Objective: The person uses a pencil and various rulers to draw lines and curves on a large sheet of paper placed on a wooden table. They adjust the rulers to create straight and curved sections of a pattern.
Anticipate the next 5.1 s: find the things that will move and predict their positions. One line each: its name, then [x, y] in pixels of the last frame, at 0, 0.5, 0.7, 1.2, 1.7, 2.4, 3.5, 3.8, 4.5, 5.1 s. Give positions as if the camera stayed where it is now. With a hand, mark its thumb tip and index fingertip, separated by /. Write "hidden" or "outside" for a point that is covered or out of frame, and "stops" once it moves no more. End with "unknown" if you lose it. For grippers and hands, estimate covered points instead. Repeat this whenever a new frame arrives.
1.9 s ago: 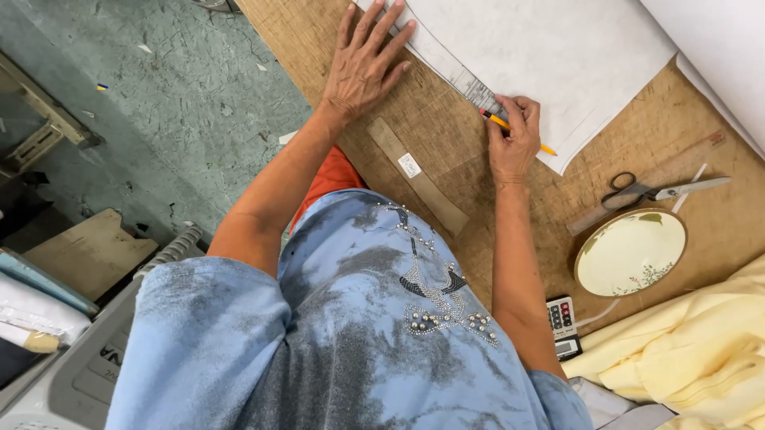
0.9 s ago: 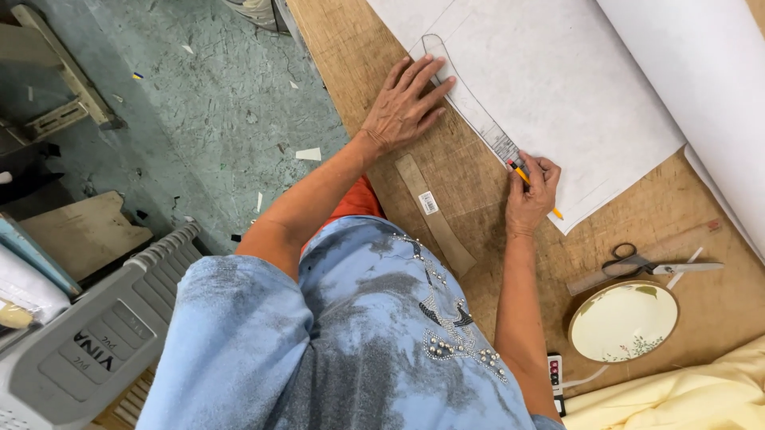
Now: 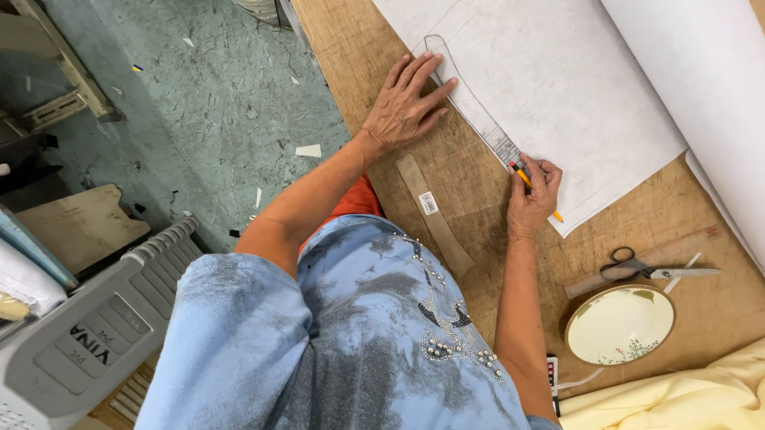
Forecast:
yellow pencil: [537, 192] [536, 192] [535, 192] [538, 192] [542, 193] [542, 193] [541, 191] [543, 192] [543, 198] [575, 178]
clear curved ruler: [471, 105] [471, 106] [470, 108] [473, 108] [480, 112] [474, 109] [475, 107] [474, 110] [483, 124] [478, 117]
left hand: [446, 106]/[455, 80] [445, 107]/[456, 81] [444, 106]/[455, 81] [445, 99]/[457, 79] [446, 100]/[462, 81] [445, 101]/[460, 79] [455, 87]/[452, 75] [475, 98]/[452, 65] [504, 136]/[457, 73] [505, 141]/[458, 71]
right hand: [516, 166]/[524, 153] [516, 166]/[524, 154] [516, 168]/[522, 155] [520, 169]/[526, 155] [520, 173]/[530, 156] [520, 169]/[529, 155] [522, 172]/[530, 154] [522, 171]/[529, 156] [516, 175]/[531, 161] [564, 164]/[564, 166]

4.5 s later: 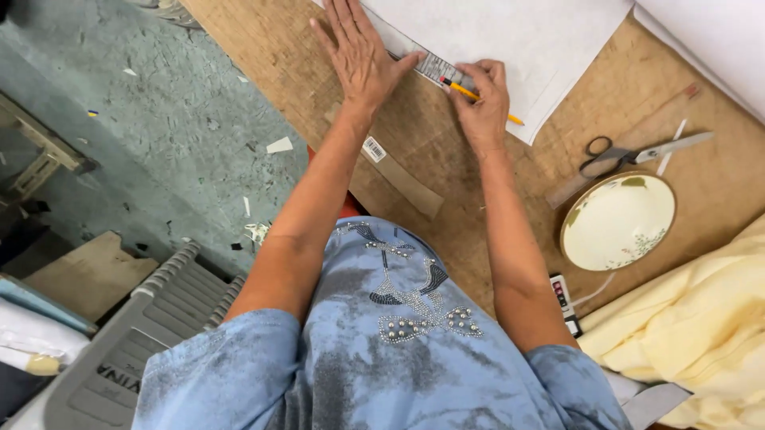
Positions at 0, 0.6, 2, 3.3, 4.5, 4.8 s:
yellow pencil: [482, 102] [501, 64] outside outside outside outside
clear curved ruler: [394, 41] [387, 35] [370, 24] [377, 20] stops
left hand: [427, 50]/outside [427, 54]/outside [409, 43]/outside [423, 48]/outside stops
right hand: [446, 86]/[455, 64] [484, 52]/[487, 55] outside outside outside outside

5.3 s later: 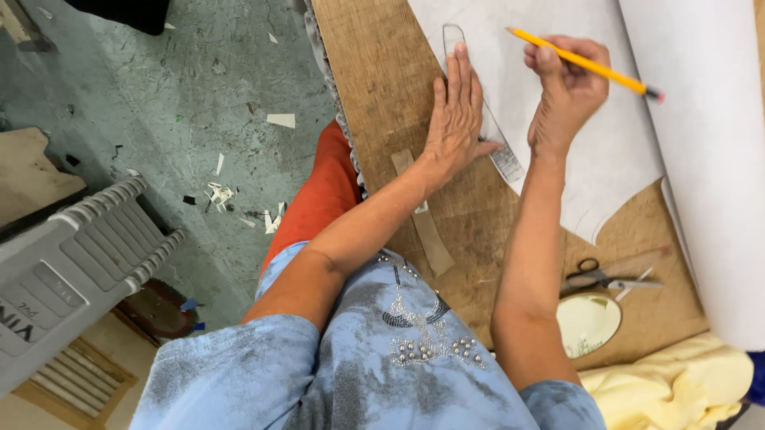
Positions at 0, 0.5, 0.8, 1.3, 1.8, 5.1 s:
yellow pencil: [583, 63] [537, 203] [513, 208] [508, 202] [509, 202] [475, 153]
clear curved ruler: [480, 107] [478, 118] [474, 106] [477, 107] [477, 110] [467, 119]
left hand: [501, 144]/[468, 63] [500, 146]/[469, 70] [483, 124]/[465, 78] [484, 130]/[471, 67] [484, 133]/[470, 73] [444, 50]/[453, 40]
right hand: [546, 44]/[561, 46] [535, 177]/[535, 176] [501, 180]/[498, 174] [497, 174]/[495, 170] [496, 173]/[495, 170] [468, 120]/[468, 118]

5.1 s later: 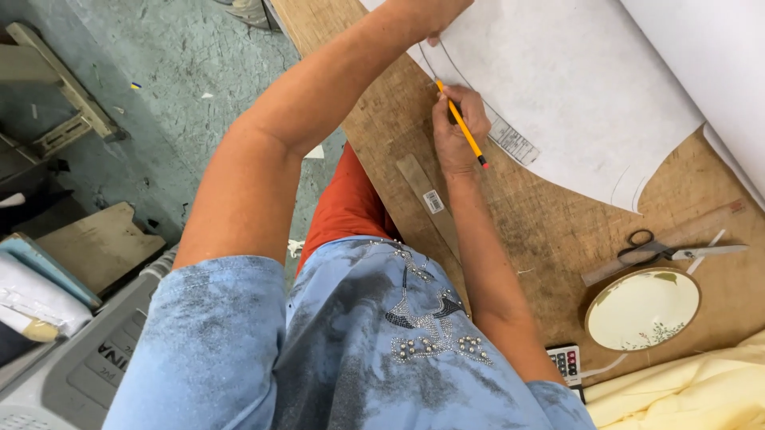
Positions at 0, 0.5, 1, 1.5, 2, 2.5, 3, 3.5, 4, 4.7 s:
yellow pencil: [461, 124] [437, 92] [438, 92] [467, 115] [547, 153] [534, 166] [574, 205] [583, 193] [583, 190] [580, 224]
clear curved ruler: [464, 98] [469, 107] [472, 111] [473, 109] [481, 87] [505, 102] [530, 118] [531, 120] [530, 123] [535, 168]
left hand: [425, 38]/[430, 25] [428, 50]/[432, 25] [432, 38]/[442, 23] [429, 46]/[435, 26] [426, 67]/[424, 47] [522, 97]/[540, 94] [539, 190]/[552, 172] [684, 324]/[720, 320] [573, 340]/[638, 254] [522, 174]/[544, 162]
right hand: [446, 93]/[446, 91] [424, 63]/[421, 61] [424, 57]/[424, 55] [446, 89]/[442, 85] [542, 158]/[533, 144] [531, 167]/[530, 146] [553, 188]/[556, 184] [554, 191]/[559, 192] [564, 195]/[562, 198] [575, 222]/[587, 213]

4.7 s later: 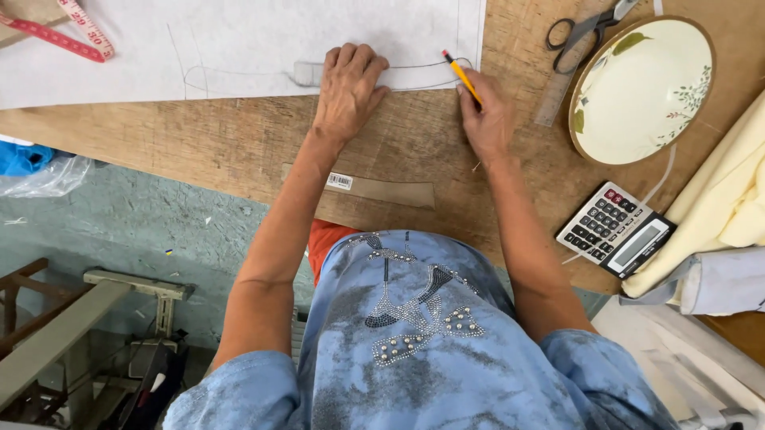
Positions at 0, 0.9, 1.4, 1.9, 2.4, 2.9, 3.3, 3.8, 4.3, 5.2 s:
left hand: [386, 89]/[384, 64] [326, 92]/[307, 71] [329, 90]/[308, 66] [325, 85]/[311, 64] [327, 82]/[315, 65] [331, 82]/[318, 65] [332, 82]/[319, 65] [326, 84]/[313, 66] stops

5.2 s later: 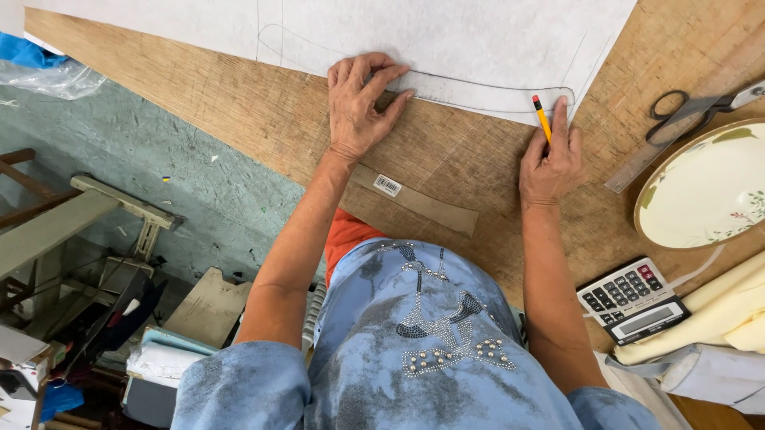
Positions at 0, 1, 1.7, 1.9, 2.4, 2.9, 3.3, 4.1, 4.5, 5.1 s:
yellow pencil: [545, 124] [542, 124] [546, 124] [545, 123] [545, 125] [547, 126] [552, 126] [648, 155] [644, 153] [639, 132]
left hand: [412, 88]/[405, 66] [413, 92]/[408, 70] [414, 90]/[405, 67] [413, 89]/[404, 66] [411, 91]/[410, 79] [481, 128]/[492, 114] [507, 129]/[533, 102] [538, 146]/[579, 97] [540, 146]/[580, 95] [545, 146]/[580, 95]
right hand: [559, 130]/[564, 101] [551, 129]/[562, 104] [558, 132]/[566, 101] [557, 130]/[567, 101] [558, 132]/[566, 102] [550, 127]/[565, 102] [555, 133]/[570, 102] [627, 129]/[623, 125] [622, 125]/[617, 120] [612, 107]/[605, 104]

